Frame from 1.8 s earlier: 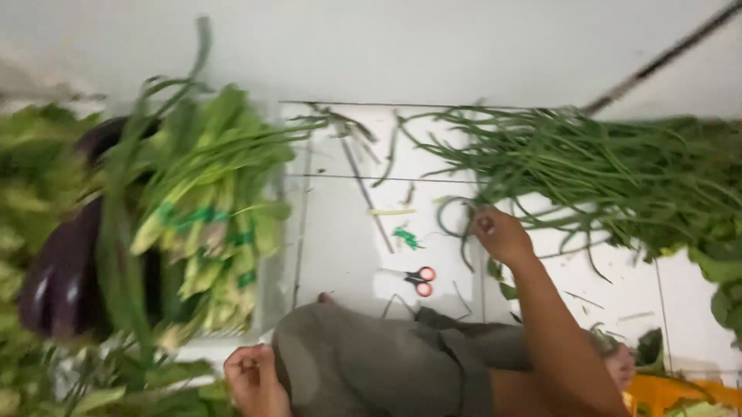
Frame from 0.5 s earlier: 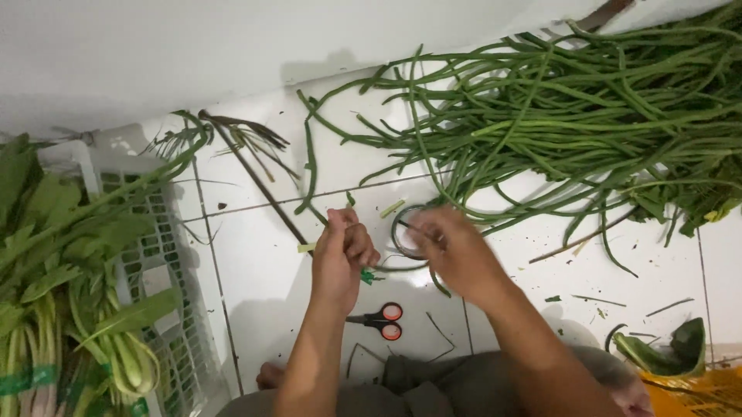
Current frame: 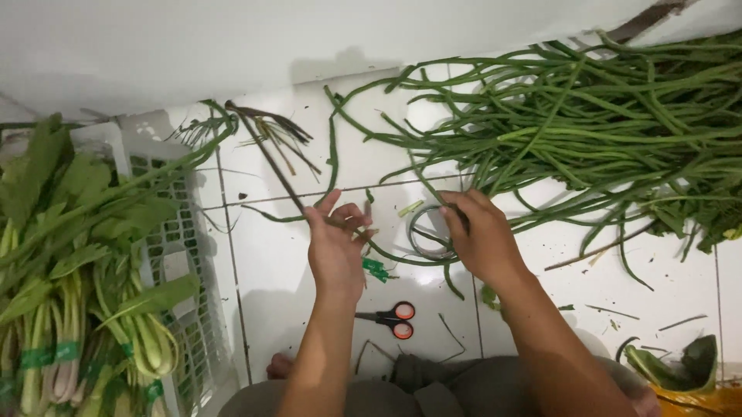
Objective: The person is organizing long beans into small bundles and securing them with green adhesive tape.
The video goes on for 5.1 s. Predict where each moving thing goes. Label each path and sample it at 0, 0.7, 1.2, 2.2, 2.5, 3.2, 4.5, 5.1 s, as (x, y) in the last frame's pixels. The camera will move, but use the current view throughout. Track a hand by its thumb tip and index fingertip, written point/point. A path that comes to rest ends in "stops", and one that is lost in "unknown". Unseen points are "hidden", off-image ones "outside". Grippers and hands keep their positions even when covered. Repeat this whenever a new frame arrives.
small bunch of long beans: (423, 263) (410, 257) (408, 241) (494, 272) (494, 272) (335, 278) (393, 294) (358, 296)
left hand: (300, 208)/(339, 192) (313, 206)/(343, 219) (220, 221)/(232, 233) (379, 214)/(407, 213) (390, 219)/(410, 233) (133, 273)/(145, 290) (86, 379)/(97, 397) (292, 358)/(273, 354)
right hand: (445, 211)/(440, 198) (392, 266)/(390, 237) (553, 268)/(574, 255) (404, 239)/(405, 234) (404, 247)/(401, 243) (446, 294)/(460, 292) (583, 185)/(731, 180) (513, 236)/(548, 175)

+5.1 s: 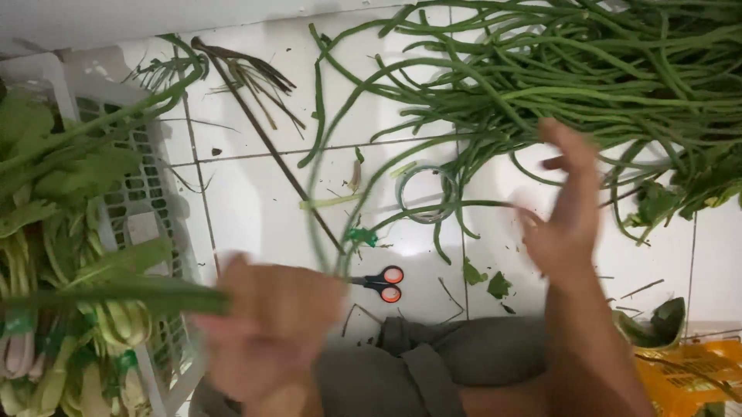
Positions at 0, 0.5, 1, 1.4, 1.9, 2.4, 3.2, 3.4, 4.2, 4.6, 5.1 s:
small bunch of long beans: (345, 261) (335, 322) (395, 298) (371, 202) (405, 186) (410, 161) stops
roll of green tape: (427, 193) (427, 193) (427, 193) (427, 193) (427, 193) (453, 201) (390, 173) (395, 163) (286, 92) (293, 103) (360, 123)
right hand: (508, 197)/(552, 130) (417, 286)/(401, 267) (620, 158)/(634, 159) (482, 223)/(479, 207) (387, 274)/(382, 250) (459, 236)/(467, 229) (461, 195)/(457, 190) (478, 177)/(468, 185) (435, 231)/(429, 212) (431, 231)/(425, 217) (426, 220)/(424, 210)

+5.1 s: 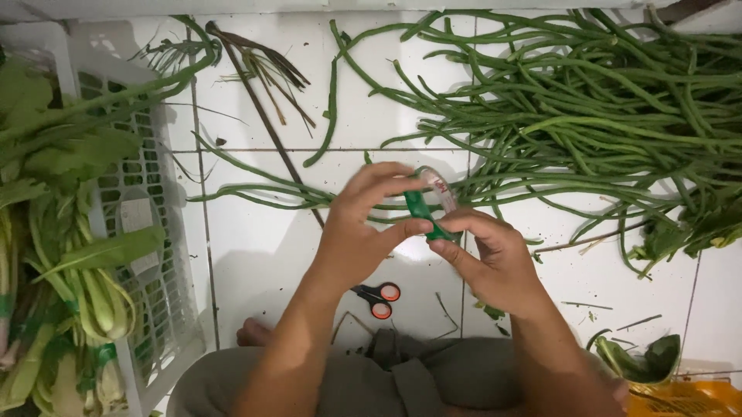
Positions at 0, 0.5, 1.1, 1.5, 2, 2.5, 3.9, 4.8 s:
left hand: (431, 225)/(425, 179) (423, 218)/(422, 212) (412, 212)/(412, 206) (423, 237)/(423, 197) (417, 229)/(426, 190) (418, 214)/(424, 208) (411, 217)/(416, 203) (363, 194)/(370, 203)
right hand: (434, 244)/(434, 234) (431, 231)/(427, 222) (436, 234)/(431, 228) (425, 253)/(419, 239) (421, 253)/(418, 247) (432, 234)/(429, 229) (426, 236)/(423, 226) (463, 233)/(447, 236)

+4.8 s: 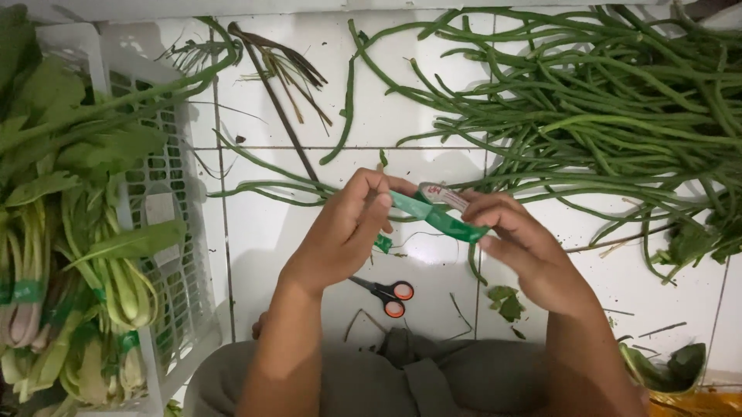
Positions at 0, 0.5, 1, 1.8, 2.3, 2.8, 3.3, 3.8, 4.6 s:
roll of green tape: (452, 212) (459, 205) (422, 192) (398, 205) (400, 210) (412, 233) (417, 258) (414, 270) (460, 230)
black and orange scissors: (384, 293) (384, 293) (384, 293) (371, 287) (421, 319) (470, 267) (462, 260) (464, 260) (493, 260)
left hand: (384, 192)/(390, 202) (375, 185)/(385, 191) (371, 177)/(380, 182) (371, 194)/(376, 196) (374, 204)/(378, 210) (404, 235)/(401, 238) (415, 235)/(417, 235) (415, 238)/(415, 237) (397, 213)/(398, 234)
right hand: (483, 236)/(467, 238) (494, 221)/(481, 224) (463, 220)/(466, 213) (405, 293)/(390, 281) (441, 323)/(424, 315) (495, 298)/(480, 259) (485, 290)/(470, 250) (487, 279)/(471, 257) (503, 284)/(506, 281)

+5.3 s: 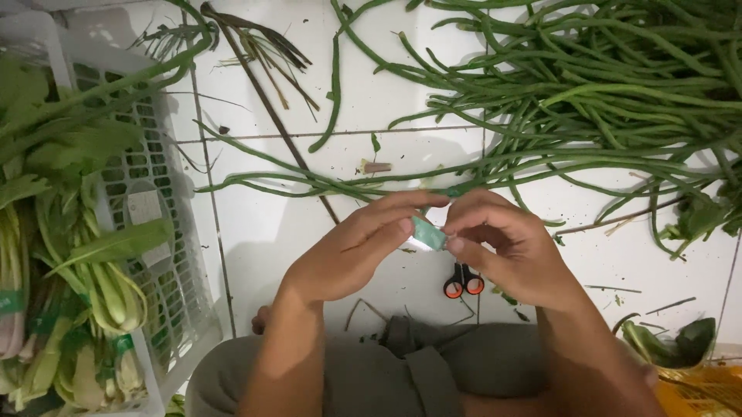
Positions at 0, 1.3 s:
strip of green tape: (428, 234) (476, 211)
left hand: (406, 225)/(437, 220) (286, 159)/(285, 181)
right hand: (451, 249)/(446, 236) (485, 222)/(485, 222)

